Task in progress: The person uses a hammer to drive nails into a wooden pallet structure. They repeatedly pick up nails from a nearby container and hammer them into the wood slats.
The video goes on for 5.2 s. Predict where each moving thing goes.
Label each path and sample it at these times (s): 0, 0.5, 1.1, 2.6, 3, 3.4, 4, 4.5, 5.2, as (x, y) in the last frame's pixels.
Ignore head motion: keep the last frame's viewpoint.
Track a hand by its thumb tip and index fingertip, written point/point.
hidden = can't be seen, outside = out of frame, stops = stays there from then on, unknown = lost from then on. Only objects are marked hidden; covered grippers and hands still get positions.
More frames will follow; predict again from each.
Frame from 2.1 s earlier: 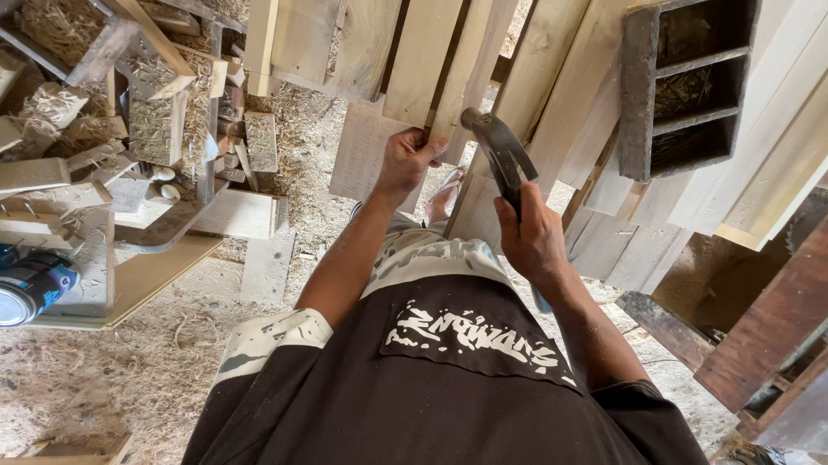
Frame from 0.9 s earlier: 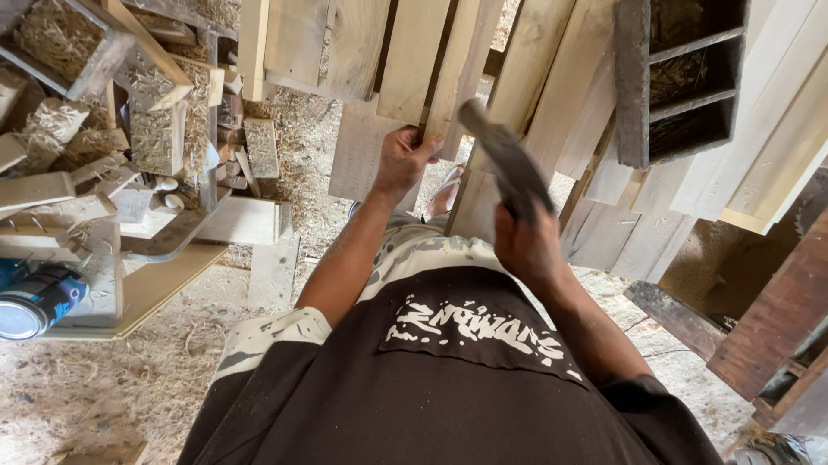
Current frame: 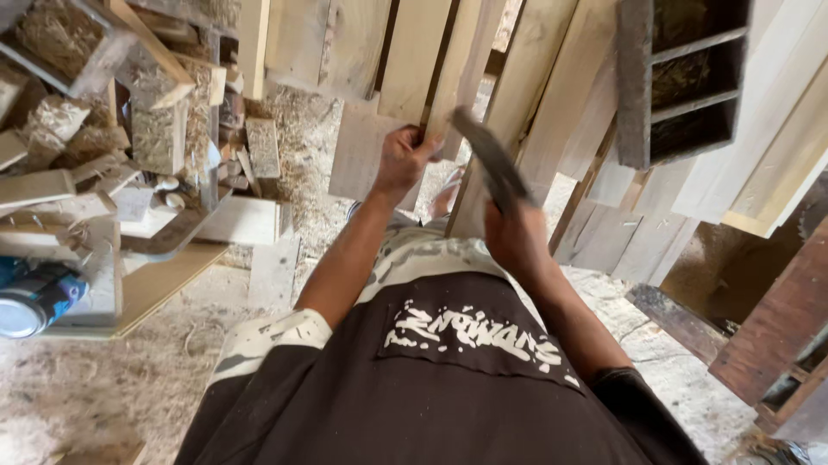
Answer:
black claw hammer: (501, 174) (485, 158) (552, 258) (602, 276) (598, 268) (599, 267) (606, 268) (594, 271) (594, 256)
small metal nail: hidden hidden hidden hidden hidden hidden (708, 121) (505, 225) (487, 148)
left hand: (442, 137)/(442, 142) (437, 143)/(438, 149) (410, 151)/(411, 157) (663, 85)/(656, 91) (646, 82)/(645, 86) (663, 78)/(663, 72) (698, 125)/(705, 123) (508, 226)/(513, 223) (486, 142)/(494, 138)
right hand: (489, 199)/(490, 174) (478, 185)/(494, 181) (547, 275)/(564, 275) (581, 286)/(575, 290) (577, 280)/(572, 283) (575, 280)/(568, 284) (582, 279)/(575, 284) (574, 281)/(580, 284) (577, 275)/(572, 267)

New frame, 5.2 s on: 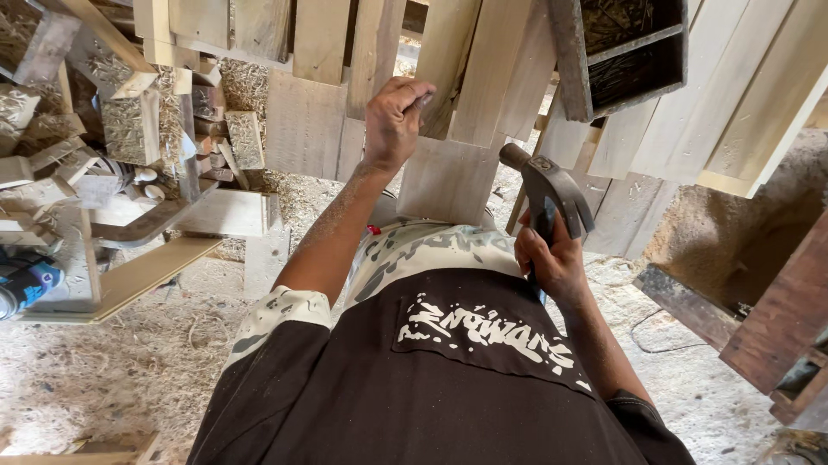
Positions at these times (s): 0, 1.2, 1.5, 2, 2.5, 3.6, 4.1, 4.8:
black claw hammer: (545, 207) (513, 141) (511, 134) (477, 128) (484, 121) (570, 172) (562, 179) (561, 182)
yellowish wooden slat with a knot: (446, 58) (446, 58) (446, 58) (446, 58) (446, 58) (447, 50) (456, 36) (466, 12)
left hand: (427, 93)/(433, 87) (427, 96)/(438, 88) (425, 97)/(436, 86) (428, 99)/(437, 89) (428, 95)/(435, 86) (416, 125)/(416, 129) (423, 130)/(416, 129) (420, 133)/(410, 128)
right hand: (526, 228)/(524, 221) (502, 164)/(507, 151) (499, 159)/(503, 140) (471, 153)/(489, 145) (480, 154)/(491, 127) (558, 191)/(550, 188) (552, 196)/(546, 187) (550, 201)/(547, 186)

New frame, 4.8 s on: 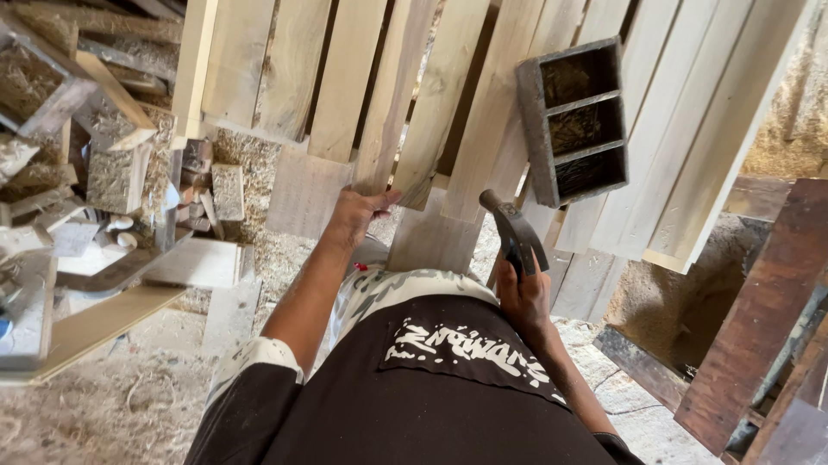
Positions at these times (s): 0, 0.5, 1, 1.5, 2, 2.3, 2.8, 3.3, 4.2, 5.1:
black claw hammer: (516, 243) (516, 242) (515, 240) (512, 239) (518, 245) (513, 249) (509, 248) (509, 246) (492, 209) (498, 218)
yellowish wooden slat with a knot: (440, 103) (428, 125) (426, 128) (425, 131) (434, 117) (428, 121) stops
right hand: (507, 258)/(505, 246) (504, 258)/(502, 252) (502, 258)/(500, 254) (498, 254)/(494, 251) (509, 262)/(507, 259) (503, 266)/(503, 261) (499, 267)/(501, 258) (497, 264)/(499, 259) (479, 236)/(484, 208) (483, 246)/(490, 224)

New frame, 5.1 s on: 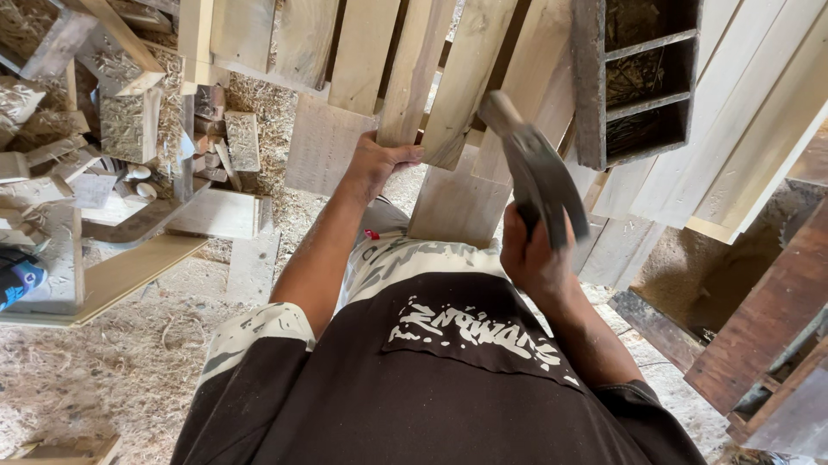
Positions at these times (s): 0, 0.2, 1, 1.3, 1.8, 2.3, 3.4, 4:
black claw hammer: (538, 183) (485, 160) (522, 179) (562, 203) (578, 240) (538, 213) (568, 264) (576, 234)
left hand: (419, 150)/(415, 142) (419, 150)/(416, 141) (420, 151)/(416, 136) (418, 149)/(415, 136) (413, 148)/(410, 133) (413, 145)/(409, 131) (470, 162)/(445, 185) (506, 220)/(493, 229)
right hand: (518, 214)/(530, 191) (479, 194)/(497, 168) (505, 211)/(521, 189) (521, 221)/(528, 212) (516, 239)/(522, 231) (501, 216)/(506, 200) (559, 280)/(568, 281) (560, 247)/(574, 250)

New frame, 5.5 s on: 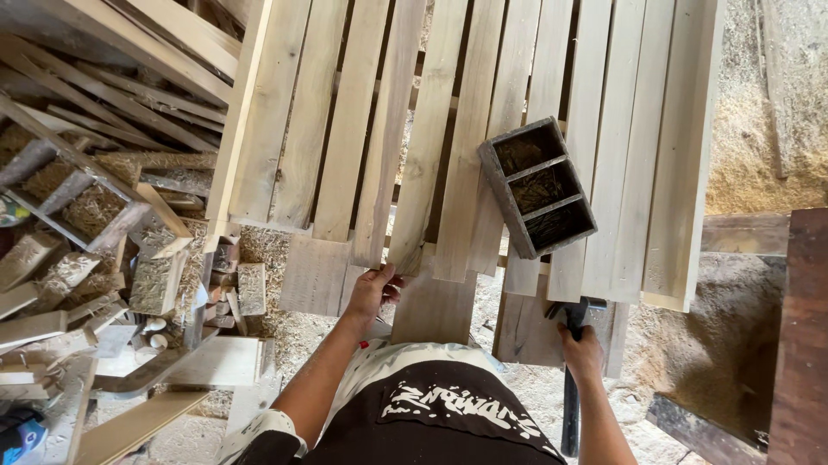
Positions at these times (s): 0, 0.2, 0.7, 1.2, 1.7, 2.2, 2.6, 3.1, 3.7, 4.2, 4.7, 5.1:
black claw hammer: (573, 338) (574, 339) (573, 345) (580, 337) (577, 335) (579, 338) (580, 337) (584, 321) (596, 368) (631, 360) (638, 355) (639, 348)
small metal nail: hidden hidden hidden hidden hidden hidden hidden hidden (558, 298) (536, 266) (554, 259) (560, 262)
left hand: (390, 264)/(399, 279) (399, 278)/(401, 300) (464, 314)/(451, 330) (504, 321)/(492, 337) (533, 247)/(531, 250) (546, 168)/(545, 175) (536, 180)/(537, 181) (554, 178)/(556, 175) (561, 296)/(559, 295) (543, 263)/(544, 261) (556, 256)/(559, 256) (559, 259)/(563, 258)
right hand: (560, 323)/(575, 332) (561, 325)/(575, 335) (560, 334)/(572, 339) (568, 328)/(580, 333) (565, 325)/(577, 332) (567, 328)/(579, 336) (568, 327)/(578, 336) (580, 337)/(588, 337) (593, 385)/(596, 389) (619, 367)/(610, 366) (628, 363)/(616, 361) (629, 355)/(617, 354)

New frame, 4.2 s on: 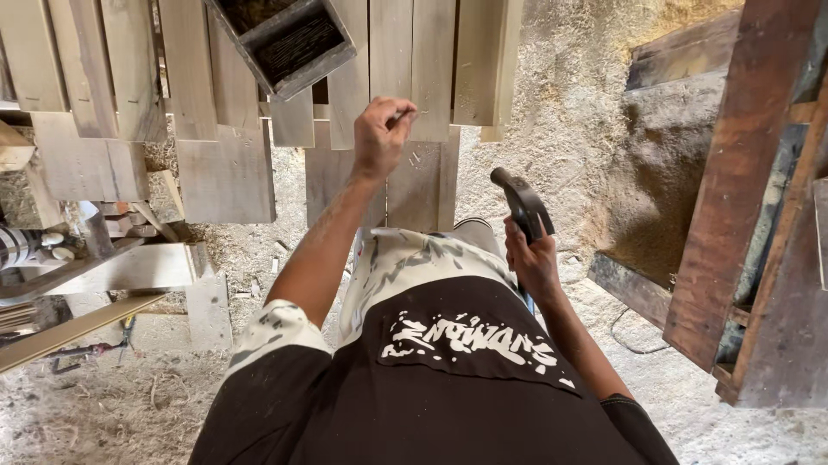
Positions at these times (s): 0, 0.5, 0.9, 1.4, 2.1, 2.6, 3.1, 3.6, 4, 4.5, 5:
black claw hammer: (525, 214) (525, 207) (526, 199) (523, 188) (493, 142) (469, 138) (553, 174) (562, 189) (565, 187) (511, 214) (502, 204)
pale plain wooden slat: (433, 70) (433, 70) (433, 70) (433, 70) (433, 70) (433, 70) (433, 70) (446, 73) (449, 68) (447, 69) (445, 53)
small metal nail: (404, 116) (430, 104) (436, 107) (440, 112) (443, 111) (440, 112) hidden hidden hidden hidden hidden
left hand: (412, 111)/(413, 108) (432, 100)/(435, 99) (435, 103)/(439, 101) (438, 107)/(443, 105) (442, 108)/(445, 104) (441, 110)/(444, 104) (426, 159)/(419, 162) (430, 138)/(427, 133) (432, 137)/(432, 133) (428, 142)/(427, 138) (422, 149)/(423, 146)
right hand: (510, 224)/(505, 224) (511, 217)/(504, 218) (511, 209)/(504, 209) (513, 214)/(507, 213) (483, 167)/(491, 152) (466, 162)/(477, 148) (539, 186)/(543, 166) (543, 201)/(539, 196) (545, 197)/(543, 193) (518, 189)/(498, 203) (510, 183)/(490, 197)

